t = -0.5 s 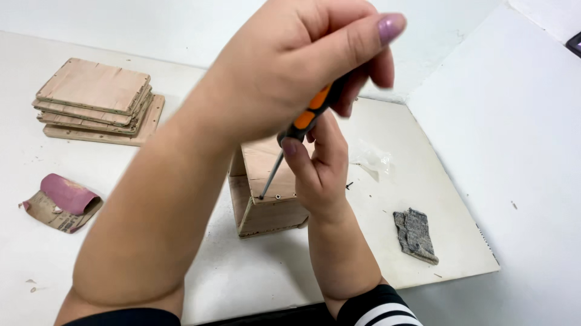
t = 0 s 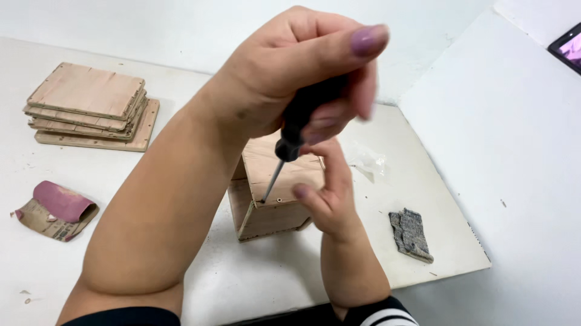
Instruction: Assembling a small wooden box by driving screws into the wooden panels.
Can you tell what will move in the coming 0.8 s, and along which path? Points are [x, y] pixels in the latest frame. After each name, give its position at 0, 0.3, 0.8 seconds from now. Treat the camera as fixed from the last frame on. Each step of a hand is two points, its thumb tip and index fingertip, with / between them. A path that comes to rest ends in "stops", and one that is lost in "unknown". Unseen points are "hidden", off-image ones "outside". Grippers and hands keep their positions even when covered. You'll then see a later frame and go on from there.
black and orange screwdriver: [296, 127] [297, 124] [339, 192]
left hand: [376, 31]/[359, 100] [403, 39]/[348, 104] [446, 146]/[366, 189]
right hand: [297, 182]/[297, 147] [344, 182]/[340, 170] [367, 208]/[360, 198]

